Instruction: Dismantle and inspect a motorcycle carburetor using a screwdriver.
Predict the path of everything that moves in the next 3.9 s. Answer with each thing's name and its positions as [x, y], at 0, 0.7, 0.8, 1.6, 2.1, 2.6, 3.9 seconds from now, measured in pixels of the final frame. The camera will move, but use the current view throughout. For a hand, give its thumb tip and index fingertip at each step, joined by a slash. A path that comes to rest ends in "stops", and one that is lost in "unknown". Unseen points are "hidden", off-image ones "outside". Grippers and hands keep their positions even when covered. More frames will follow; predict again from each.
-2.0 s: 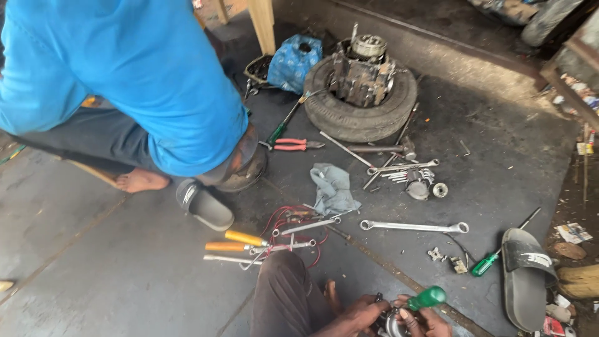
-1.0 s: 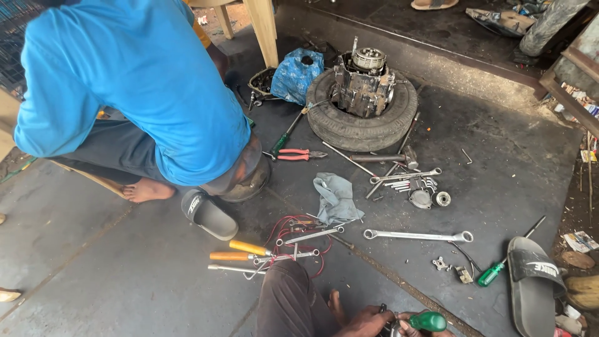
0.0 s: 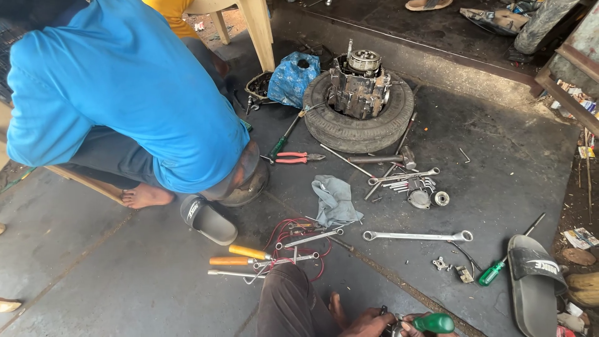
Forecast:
silver metal carburetor: [394, 329] [394, 331] [394, 332] [402, 334] [402, 329] [406, 331] [408, 327]
large green-handled screwdriver: [421, 324] [418, 318] [417, 315] [428, 311] [425, 312] [435, 315] [436, 305]
left hand: [390, 329]/[393, 323] [392, 332]/[395, 326] [393, 331]/[396, 324] [395, 309]/[401, 316] [396, 307]/[402, 316] stops
right hand: [406, 324]/[411, 320] [407, 322]/[405, 314] [408, 323]/[406, 315] [415, 315]/[413, 307] [417, 317]/[413, 311] [415, 322]/[425, 297] [428, 303]/[441, 284]

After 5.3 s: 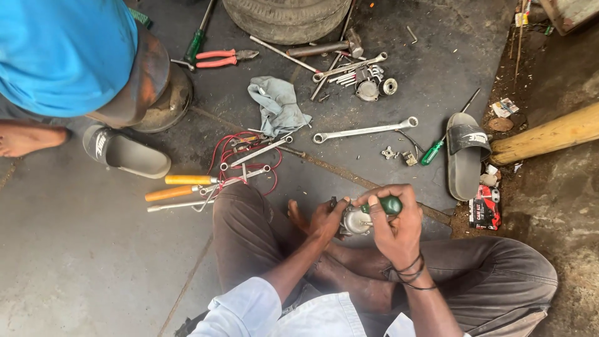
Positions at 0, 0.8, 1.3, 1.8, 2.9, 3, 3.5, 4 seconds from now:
large green-handled screwdriver: [376, 207] [390, 205] [402, 229] [398, 226] [390, 219] [390, 219] [396, 234] [388, 245]
left hand: [347, 199]/[348, 210] [343, 201]/[343, 210] [337, 198]/[337, 210] [338, 200]/[337, 210] [338, 200]/[336, 212] [339, 201]/[335, 213] [340, 201]/[332, 213] [345, 201]/[328, 199]
right hand: [370, 199]/[379, 196] [397, 190]/[408, 190] [417, 214]/[429, 216] [410, 213]/[422, 216] [391, 217]/[406, 201] [386, 216]/[407, 206] [402, 244]/[411, 226] [397, 253]/[393, 243]

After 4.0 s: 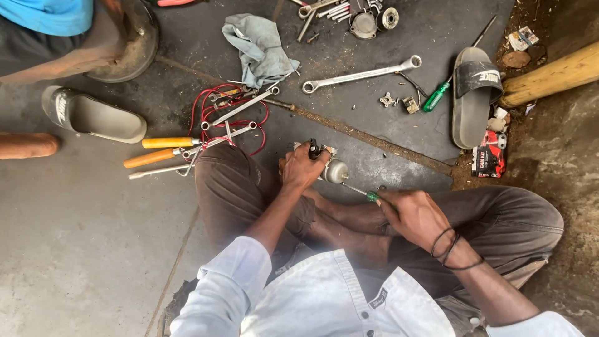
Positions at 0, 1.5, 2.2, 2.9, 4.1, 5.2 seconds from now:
silver metal carburetor: [332, 168] [327, 182] [327, 183] [323, 171] [344, 167] [344, 167]
large green-handled screwdriver: [373, 197] [361, 208] [359, 207] [362, 183] [395, 145] [378, 146]
left hand: [328, 152]/[312, 150] [330, 164]/[316, 168] [330, 163]/[316, 167] [321, 138]/[322, 145] [331, 141]/[320, 151] [330, 142]/[318, 152]
right hand: [383, 204]/[379, 193] [365, 217]/[364, 205] [363, 208]/[365, 204] [371, 189]/[379, 165] [457, 126]/[407, 136] [414, 139]/[391, 134]

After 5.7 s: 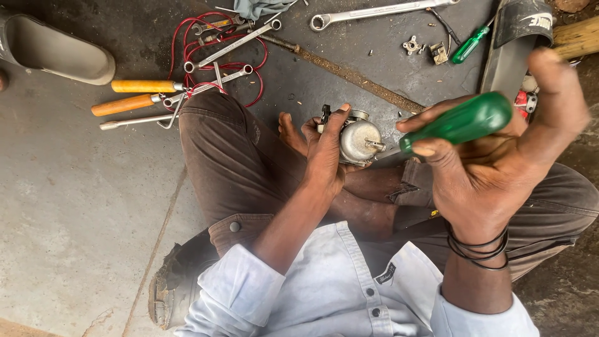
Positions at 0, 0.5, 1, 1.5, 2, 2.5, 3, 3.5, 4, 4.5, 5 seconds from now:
silver metal carburetor: [358, 139] [353, 137] [353, 138] [351, 137] [352, 139] [352, 144] [352, 138] [347, 146] [357, 142] [359, 132] [354, 134]
large green-handled screwdriver: [425, 136] [421, 138] [417, 140] [423, 132] [422, 139] [410, 151] [484, 167] [388, 127] [389, 140] [411, 151] [411, 151]
left hand: [345, 110]/[324, 117] [340, 114]/[314, 119] [337, 113]/[312, 119] [336, 113]/[312, 120] [337, 116]/[310, 122] [340, 115]/[320, 121] [317, 109]/[319, 112] [319, 115]/[316, 115] [339, 118]/[329, 113] [329, 120]/[315, 85] [331, 124]/[322, 99]
right hand: [419, 133]/[503, 80] [433, 131]/[470, 84] [442, 130]/[465, 77] [431, 118]/[466, 78] [450, 132]/[460, 78] [407, 134]/[430, 105] [549, 144]/[593, 109] [407, 118]/[416, 113] [396, 143]/[380, 130] [355, 166]/[362, 131] [354, 167]/[376, 132]

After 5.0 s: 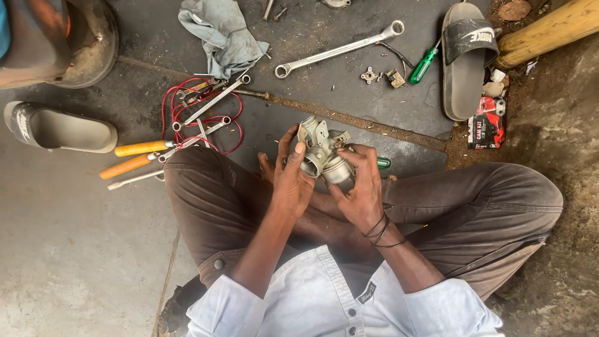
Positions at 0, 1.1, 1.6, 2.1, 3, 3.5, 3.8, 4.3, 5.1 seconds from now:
silver metal carburetor: [324, 153] [298, 144] [289, 139] [287, 137] [290, 135] [292, 136] [292, 136] [297, 139] [283, 142]
large green-handled screwdriver: [379, 162] [363, 158] [357, 136] [333, 188] [337, 187] [340, 188] [340, 187] [342, 190] [368, 190]
left hand: [299, 146]/[295, 125] [268, 131]/[293, 129] [286, 133]/[278, 122] [290, 133]/[278, 121] [294, 134]/[284, 121] [300, 137]/[289, 123] [301, 138]/[289, 123] [301, 139]/[295, 131] [275, 139]/[273, 120]
right hand: [329, 182]/[341, 149] [377, 161]/[375, 152] [362, 154]/[362, 145] [341, 201]/[333, 177] [345, 203]/[333, 174] [344, 201]/[337, 174] [342, 200]/[339, 177] [345, 201]/[341, 176] [367, 203]/[368, 174]

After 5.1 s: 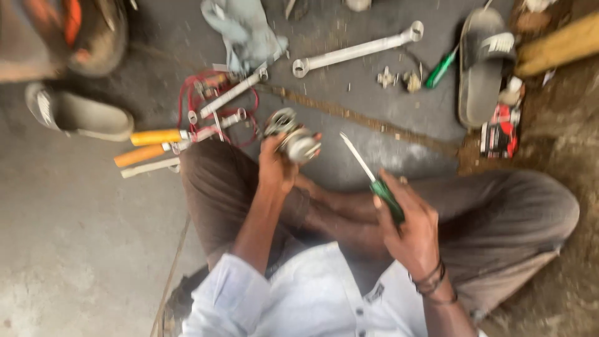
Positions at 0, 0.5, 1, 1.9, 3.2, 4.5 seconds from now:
silver metal carburetor: [293, 138] [276, 143] [277, 143] [277, 145] [278, 170] [285, 173]
large green-handled screwdriver: [377, 186] [337, 211] [338, 210] [338, 211] [348, 258] [345, 264]
left hand: [284, 134]/[283, 116] [258, 151]/[268, 104] [260, 151]/[263, 100] [260, 155]/[261, 102] [236, 197]/[251, 119] [240, 197]/[257, 119]
right hand: [376, 200]/[378, 170] [340, 227]/[337, 194] [341, 225]/[338, 193] [341, 228]/[341, 193] [355, 269]/[352, 239] [366, 279]/[342, 246]

